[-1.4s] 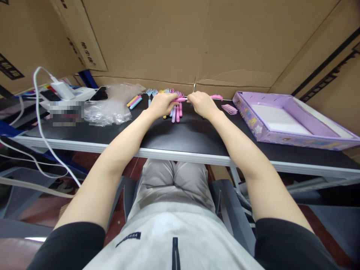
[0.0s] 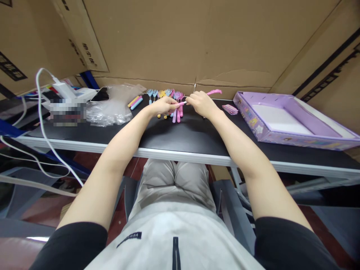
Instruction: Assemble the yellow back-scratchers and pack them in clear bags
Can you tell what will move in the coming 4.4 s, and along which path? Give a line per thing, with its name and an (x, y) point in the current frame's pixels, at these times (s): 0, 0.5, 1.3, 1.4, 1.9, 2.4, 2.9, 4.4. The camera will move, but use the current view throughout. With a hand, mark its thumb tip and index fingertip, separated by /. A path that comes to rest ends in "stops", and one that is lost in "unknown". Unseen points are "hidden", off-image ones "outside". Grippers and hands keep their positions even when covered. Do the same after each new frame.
pink handle sleeve: (175, 106) (178, 101) (171, 105) (173, 104) (176, 100) (171, 105) (164, 108) (168, 105)
left hand: (191, 105)/(176, 111) (180, 105)/(177, 106) (180, 105)/(169, 111) (179, 105)/(169, 111) (175, 102)/(176, 104) (181, 108)/(170, 112) (175, 106)/(166, 113) (179, 106)/(167, 111)

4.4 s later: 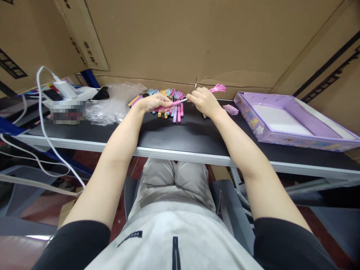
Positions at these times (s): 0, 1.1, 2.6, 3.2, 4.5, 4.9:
pink back-scratcher with metal shaft: (204, 94) (205, 100) (205, 101) (207, 94) stops
pink handle sleeve: (169, 105) (176, 97) (176, 98) (174, 102) (167, 104) (166, 104)
left hand: (179, 106)/(168, 111) (174, 100)/(175, 101) (175, 102)/(174, 103) (186, 103)/(174, 107) (177, 105)/(164, 107) (175, 105)/(162, 107)
right hand: (187, 97)/(183, 102) (191, 100)/(189, 102) (189, 103)/(188, 106) (191, 97)/(190, 101) (192, 96)/(190, 101) (196, 97)/(192, 100)

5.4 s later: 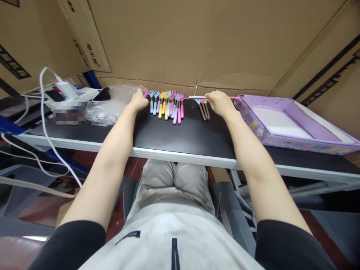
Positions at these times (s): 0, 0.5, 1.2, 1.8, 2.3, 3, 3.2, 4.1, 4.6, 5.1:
pink back-scratcher with metal shaft: (215, 97) (212, 99) (210, 97) (202, 100) (196, 106) (198, 105) stops
left hand: (149, 101)/(148, 95) (145, 109)/(146, 103) (149, 107)/(146, 103) stops
right hand: (206, 99)/(202, 100) (203, 102)/(199, 102) (198, 101)/(195, 103) (195, 101)/(190, 100) (197, 108)/(191, 108) (193, 110)/(190, 108) (191, 110)/(189, 108) (221, 109)/(228, 104) (224, 109)/(231, 109) (226, 109)/(232, 108)

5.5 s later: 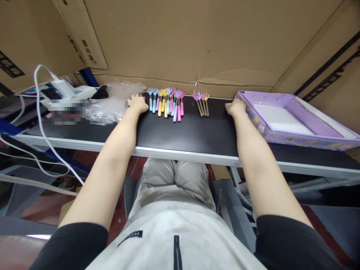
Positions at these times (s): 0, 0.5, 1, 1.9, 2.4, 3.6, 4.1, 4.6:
pink back-scratcher with pink handle: (172, 101) (172, 101) (172, 100) (193, 96) (197, 96) (199, 98) (199, 98) (205, 104)
left hand: (148, 106)/(144, 101) (152, 102)/(152, 98) (171, 108)/(172, 108) (180, 101)/(183, 98) (181, 95)/(185, 95) (182, 99)/(187, 98) (188, 100)/(180, 106) (192, 103)/(193, 106)
right hand: (226, 106)/(234, 104) (222, 103)/(232, 99) (202, 100)/(197, 99) (197, 100)/(190, 87) (193, 98)/(190, 97) (194, 99)/(192, 101) (193, 100)/(192, 102) (195, 104)/(198, 105)

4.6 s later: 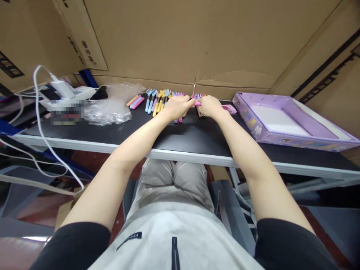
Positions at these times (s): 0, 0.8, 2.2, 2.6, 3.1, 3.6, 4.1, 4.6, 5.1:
left hand: (191, 104)/(191, 107) (199, 104)/(187, 112) (195, 106)/(185, 114) (187, 103)/(185, 106) (191, 109)/(184, 114) (191, 107)/(184, 111) (187, 107)/(184, 112) (186, 104)/(185, 105) (188, 106)/(179, 110)
right hand: (194, 105)/(196, 106) (194, 99)/(195, 102) (193, 104)/(193, 104) (197, 102)/(196, 102) (195, 105)/(195, 105) (194, 106)/(195, 106) (195, 107)/(196, 106) (196, 104)/(195, 105) (191, 105)/(189, 103)

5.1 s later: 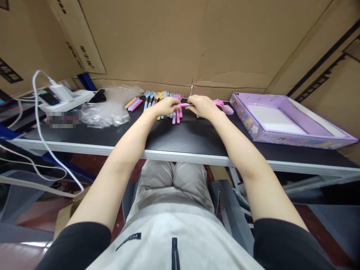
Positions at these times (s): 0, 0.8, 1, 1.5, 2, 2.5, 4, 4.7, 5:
left hand: (185, 107)/(176, 112) (179, 105)/(177, 109) (177, 104)/(177, 106) (177, 103)/(178, 105) (174, 101)/(178, 101) (175, 104)/(177, 106) (177, 103)/(179, 106) stops

